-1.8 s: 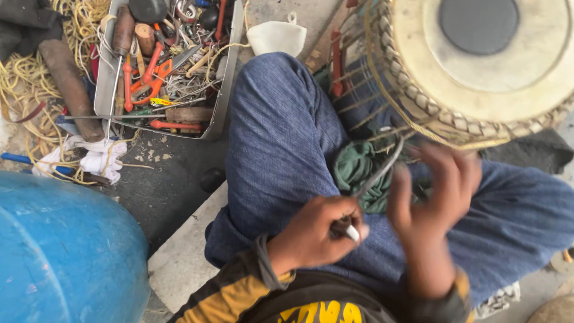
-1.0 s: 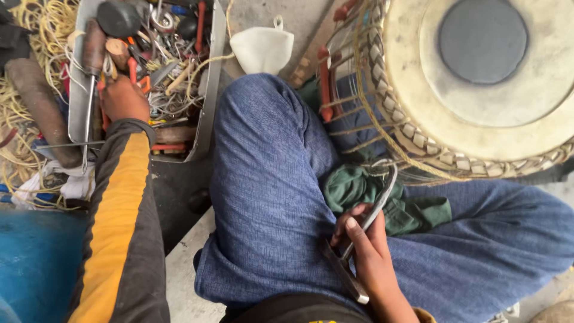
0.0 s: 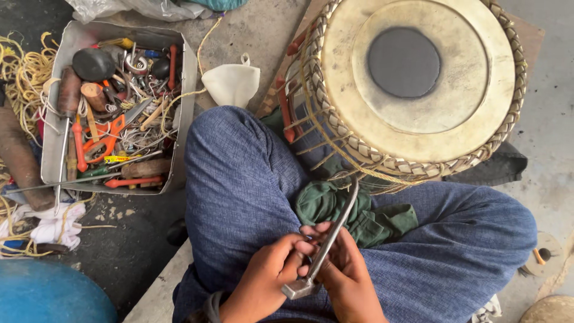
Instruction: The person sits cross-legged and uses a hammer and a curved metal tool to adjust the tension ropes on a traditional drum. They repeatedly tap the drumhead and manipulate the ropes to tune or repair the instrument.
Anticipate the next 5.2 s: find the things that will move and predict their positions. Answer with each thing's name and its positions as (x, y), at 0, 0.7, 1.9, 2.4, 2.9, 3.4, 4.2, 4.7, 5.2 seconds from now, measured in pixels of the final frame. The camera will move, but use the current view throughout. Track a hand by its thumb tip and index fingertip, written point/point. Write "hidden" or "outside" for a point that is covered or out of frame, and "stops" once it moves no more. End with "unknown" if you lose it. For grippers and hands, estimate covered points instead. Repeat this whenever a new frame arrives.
steel hammer with hooked handle: (326, 244) (328, 246) (328, 237) (340, 249) (340, 247) (332, 240) (347, 253) (342, 259) (350, 255)
red tuning peg: hidden hidden (437, 167) (425, 121) (431, 127) (433, 195) (366, 184) (338, 182) (374, 189)
left hand: (302, 250)/(306, 244) (304, 264)/(302, 239) (340, 316)/(312, 290) (350, 293)/(325, 303) (344, 294)/(323, 303) (339, 282)/(316, 292) (363, 314)/(349, 310) (366, 322)/(357, 311) (351, 322)/(343, 311)
right hand: (317, 257)/(320, 227) (316, 259)/(316, 260) (419, 159)/(443, 179) (421, 109)/(427, 129) (423, 118)/(429, 142) (433, 186)/(433, 187) (374, 191)/(375, 193) (355, 188)/(360, 180) (395, 217)/(402, 188)

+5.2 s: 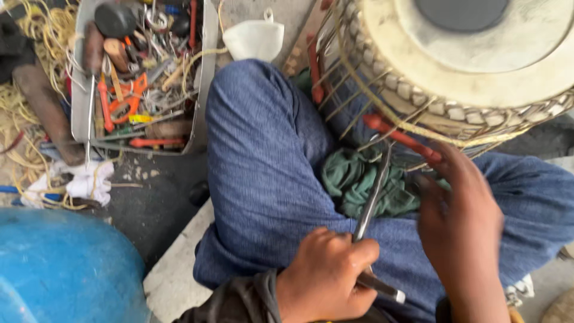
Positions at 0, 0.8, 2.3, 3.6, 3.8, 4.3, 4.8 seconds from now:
steel hammer with hooked handle: (368, 215) (374, 215) (428, 221) (410, 175) (399, 191) (416, 187) (370, 185)
rope-laced drum: (453, 54) (453, 54) (453, 54) (449, 41) (451, 40) (451, 42) (445, 47)
red tuning peg: (402, 138) (385, 129) (425, 145) stops
left hand: (365, 280)/(357, 269) (372, 287)/(364, 268) (370, 255)/(406, 165) (388, 118)/(333, 63) (384, 116)/(334, 62) (378, 114)/(334, 60) (344, 241)/(362, 175)
right hand: (421, 176)/(432, 144) (411, 151)/(416, 156) (504, 210)/(498, 213) outside/(497, 225) outside/(491, 233) outside/(503, 241) (458, 166)/(433, 185)

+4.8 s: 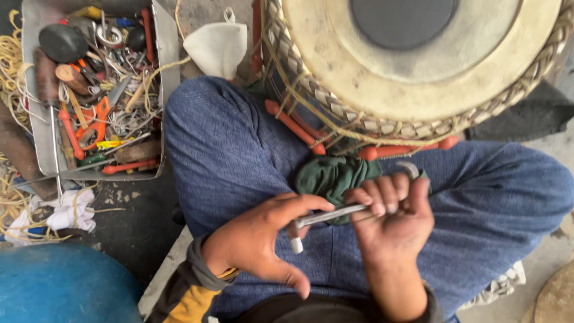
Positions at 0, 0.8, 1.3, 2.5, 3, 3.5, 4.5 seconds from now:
steel hammer with hooked handle: (339, 214) (275, 170) (277, 175) (341, 238) (373, 244) (377, 252) (370, 239)
rope-laced drum: (408, 49) (408, 49) (408, 49) (408, 68) (408, 82) (408, 97) (420, 91)
left hand: (310, 285)/(327, 206) (263, 176)/(261, 139) (337, 108)/outside (456, 153)/(477, 41) unknown
right hand: (435, 179)/(408, 206) (352, 165)/(330, 171) (361, 159)/(334, 172) (359, 202)/(356, 217) (363, 245)/(379, 232) (377, 258)/(383, 237) (375, 231)/(382, 222)

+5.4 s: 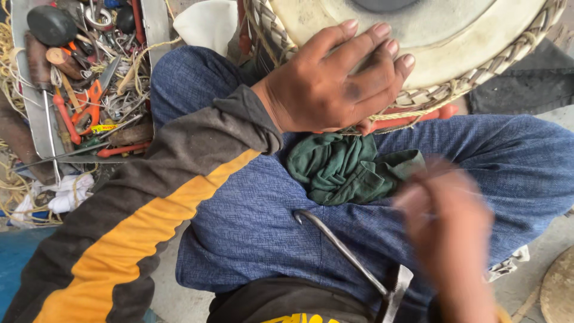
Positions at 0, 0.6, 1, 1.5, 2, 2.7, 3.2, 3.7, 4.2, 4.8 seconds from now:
steel hammer with hooked handle: (359, 266) (359, 266) (359, 266) (357, 256) (380, 239) (296, 203) (346, 183) (320, 216) (338, 206) (307, 245)
rope-laced drum: (399, 36) (397, 34) (396, 23) (394, 27) (355, 3) (370, 10) (373, 12) (375, 14) (384, 18) (383, 21)
red tuning peg: (409, 118) (406, 122) (381, 119) (338, 113) stops
left hand: (373, 74)/(399, 53) (374, 83)/(387, 63) (383, 83)/(398, 65) (343, 135)/(380, 69) (285, 45)/(268, 1) (306, 81)/outside (335, 85)/(329, 13) (339, 84)/(326, 13) (333, 80)/(324, 13) (311, 71)/outside
right hand: (394, 201)/(403, 178) (432, 116)/(443, 116) (414, 130)/(426, 152) (357, 265)/(334, 249) (397, 256)/(402, 237) (305, 226)/(304, 206) (345, 221)/(346, 217) (337, 233)/(336, 218) (348, 241)/(341, 229) (330, 259)/(329, 238)

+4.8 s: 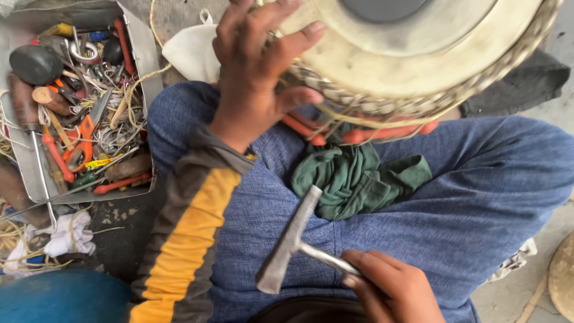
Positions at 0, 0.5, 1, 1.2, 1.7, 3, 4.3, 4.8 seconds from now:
steel hammer with hooked handle: (323, 257) (444, 212) (458, 230) (411, 195) (462, 219) (423, 188) (384, 181) (406, 207)
rope-laced drum: (399, 40) (392, 38) (394, 40) (397, 36) (390, 38) (384, 27) (400, 30) (408, 30)
left hand: (327, 92)/(324, 16) (302, 80)/(294, 21) (305, 86)/(297, 31) (309, 82)/(303, 18) (299, 85)/(292, 26) (294, 77)/(294, 10) (304, 64)/outside (304, 69)/(299, 8)
right hand: (355, 274)/(351, 252) (443, 237)/(436, 223) (439, 246)/(448, 219) (430, 230)/(430, 205) (430, 228)/(424, 207) (433, 225)/(430, 209) (413, 214)/(412, 201) (410, 229)/(417, 209)

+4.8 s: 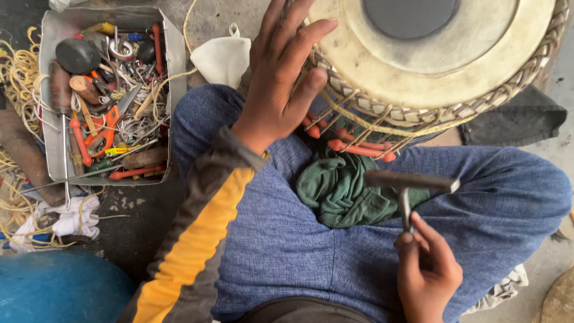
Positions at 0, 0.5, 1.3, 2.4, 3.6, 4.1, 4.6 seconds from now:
steel hammer with hooked handle: (406, 208) (372, 226) (377, 220) (372, 221) (369, 226) (378, 236) (396, 231)
rope-laced drum: (417, 49) (412, 37) (406, 30) (402, 29) stops
red tuning peg: (158, 48) (158, 48) (158, 48) hidden (145, 44) (89, 26) (400, 80)
left hand: (327, 75)/(326, 24) (431, 136)/(421, 19) (443, 118)/(433, 17) (170, 59)/(166, 47) (153, 64)/(150, 61) (105, 45)/(113, 53) (374, 107)/(367, 90)
right hand: (408, 234)/(415, 216) (384, 248)/(390, 233) (391, 248)/(390, 231) (371, 240)/(387, 241) (366, 238)/(381, 235) (388, 264)/(371, 243) (390, 222)/(395, 218)

